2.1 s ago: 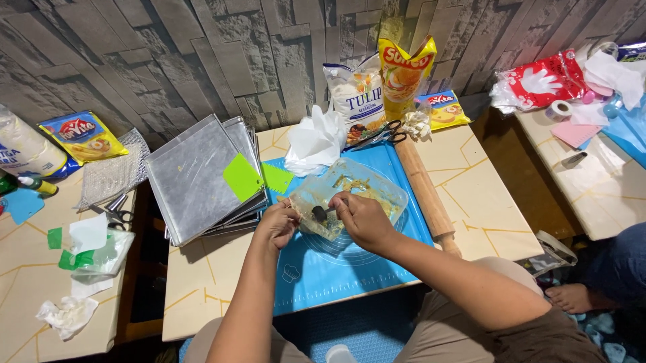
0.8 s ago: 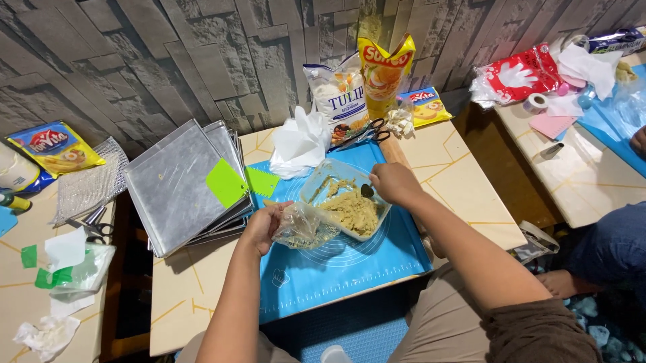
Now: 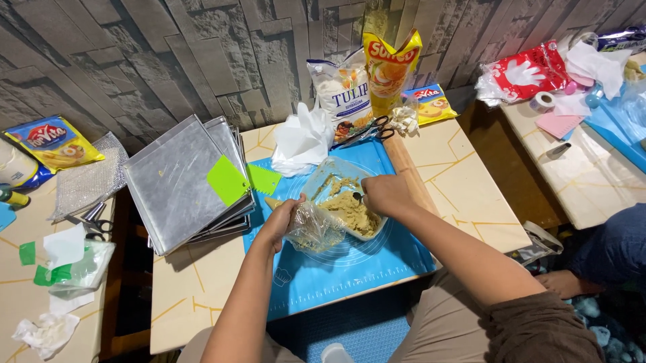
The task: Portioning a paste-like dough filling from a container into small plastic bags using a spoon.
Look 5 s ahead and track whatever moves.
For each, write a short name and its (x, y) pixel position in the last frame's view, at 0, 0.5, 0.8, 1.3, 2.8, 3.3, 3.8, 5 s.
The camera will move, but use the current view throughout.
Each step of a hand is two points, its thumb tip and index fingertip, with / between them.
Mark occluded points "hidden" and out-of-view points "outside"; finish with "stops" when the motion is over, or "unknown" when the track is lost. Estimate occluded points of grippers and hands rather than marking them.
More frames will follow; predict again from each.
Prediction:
metal spoon: (359, 196) (346, 200) (339, 198) (334, 199) (366, 175) (359, 191) (322, 219) (307, 220)
clear plastic piping bag: (311, 225) (312, 226) (312, 226) (311, 227) (310, 229) (302, 218) stops
left hand: (302, 196)/(304, 195) (298, 199)/(308, 205) (302, 198)/(307, 209) (302, 197)/(304, 202) (294, 216)/(298, 222) (282, 202)/(289, 202) stops
right hand: (369, 196)/(372, 195) (353, 196)/(356, 202) (347, 196)/(349, 202) (344, 197)/(344, 200) (383, 178)/(382, 182) (386, 190)/(377, 190) (337, 222)/(332, 223) (310, 216)/(306, 215)

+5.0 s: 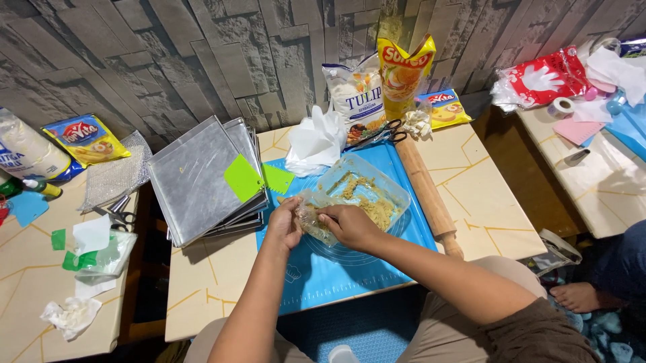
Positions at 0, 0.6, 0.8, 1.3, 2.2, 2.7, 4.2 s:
metal spoon: (319, 218) (318, 211) (317, 212) (322, 207) (323, 205) (327, 202) (325, 208)
right hand: (322, 214)/(318, 213) (324, 206)/(324, 215) (324, 206)/(324, 214) (330, 198)/(327, 212) (331, 198)/(331, 207) (343, 188)/(339, 201) (343, 191)/(337, 201)

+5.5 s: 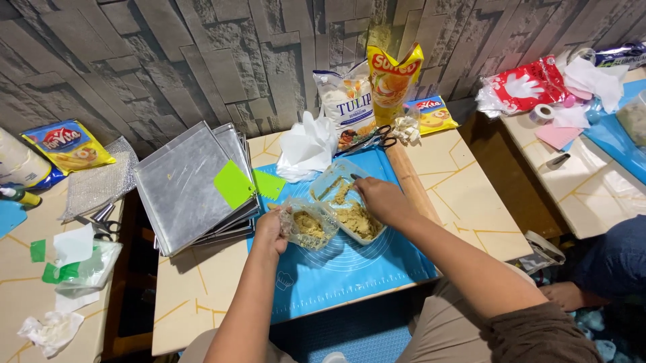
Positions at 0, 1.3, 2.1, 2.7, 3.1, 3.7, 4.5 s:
metal spoon: (354, 176) (342, 181) (333, 190) (353, 179) (340, 199) (335, 191) (370, 194)
clear plastic piping bag: (305, 223) (308, 226) (318, 230) stops
left hand: (278, 211)/(276, 207) (299, 210)/(302, 198) (306, 218)/(309, 196) stops
right hand: (358, 186)/(357, 184) (365, 170)/(353, 173) (338, 186)/(335, 191) (360, 177)/(358, 184) (355, 185)/(345, 195) (360, 179)/(346, 184) (373, 187)/(376, 195)

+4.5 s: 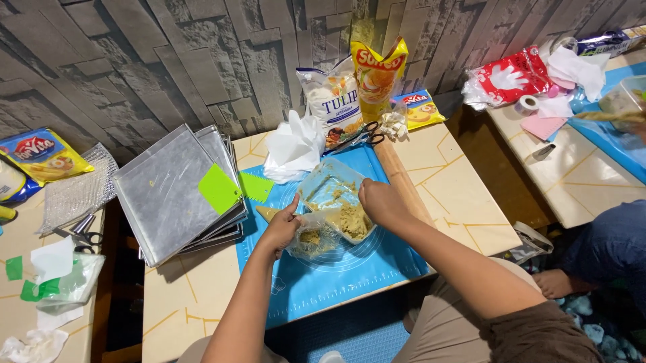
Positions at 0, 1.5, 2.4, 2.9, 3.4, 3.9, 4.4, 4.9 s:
metal spoon: (359, 193) (324, 186) (335, 180) (328, 190) (356, 202) (353, 193) (335, 180) (324, 189)
right hand: (362, 185)/(366, 193) (350, 177)/(337, 180) (341, 177)/(334, 184) (342, 176)/(333, 186) (357, 200)/(361, 204) (350, 190)/(351, 194) (338, 179)/(335, 180) (334, 182)/(326, 185)

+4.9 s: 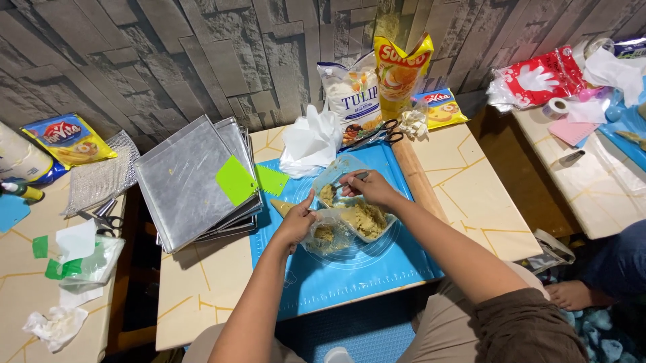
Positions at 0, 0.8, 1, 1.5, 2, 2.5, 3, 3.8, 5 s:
metal spoon: (340, 186) (342, 218) (333, 220) (331, 219) (330, 218) (329, 217) (344, 212) (367, 205) (365, 208)
clear plastic piping bag: (323, 231) (320, 226) (317, 226) (316, 223) (317, 225) (317, 226) (316, 227) (314, 224) (310, 226)
left hand: (312, 214)/(312, 189) (308, 211)/(310, 218) (302, 218)/(308, 222) (306, 218)/(313, 222) (309, 216)/(313, 219) (307, 215)/(313, 218) (304, 215)/(310, 217) (290, 210)/(299, 214) (285, 201)/(296, 205)
right hand: (350, 178)/(342, 181) (351, 209)/(344, 216) (337, 209)/(332, 218) (327, 214)/(326, 217) (329, 212)/(326, 219) (338, 204)/(335, 212) (330, 211)/(329, 218) (373, 191)/(372, 196) (392, 197)/(383, 181)

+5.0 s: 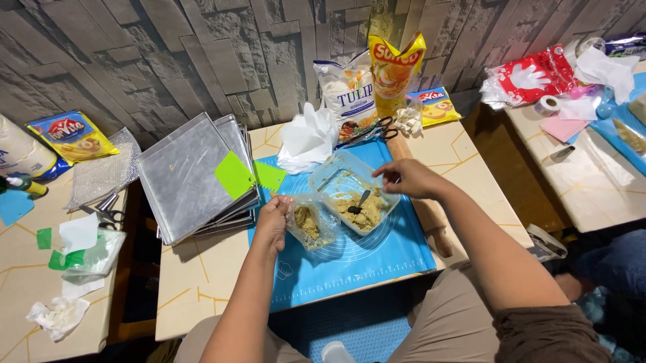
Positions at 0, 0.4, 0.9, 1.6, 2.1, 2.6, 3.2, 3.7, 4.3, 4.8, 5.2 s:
metal spoon: (360, 203) (356, 203) (374, 187) (369, 193) (361, 203) (360, 203) (358, 189) (368, 181) (325, 211) (311, 215) (319, 215)
clear plastic piping bag: (307, 221) (313, 230) (319, 235) (324, 237) (325, 238) (324, 239) (325, 237) (316, 229) (306, 218) (302, 212) (309, 216)
left hand: (283, 197)/(293, 201) (301, 211)/(306, 200) (314, 216)/(314, 195) (320, 219)/(323, 199) (322, 220)/(323, 200) (320, 220)/(321, 200) (319, 218)/(320, 197) (299, 206)/(305, 212) (282, 196)/(288, 195) (284, 193)/(286, 193) (290, 196)/(295, 196)
right hand: (386, 192)/(378, 177) (354, 185)/(354, 187) (378, 179)/(380, 181) (381, 188)/(378, 186) (367, 199)/(374, 202) (365, 198)/(373, 203) (366, 187)/(371, 190) (382, 181)/(382, 182) (345, 214)/(338, 211) (324, 220)/(321, 220) (329, 221)/(325, 217)

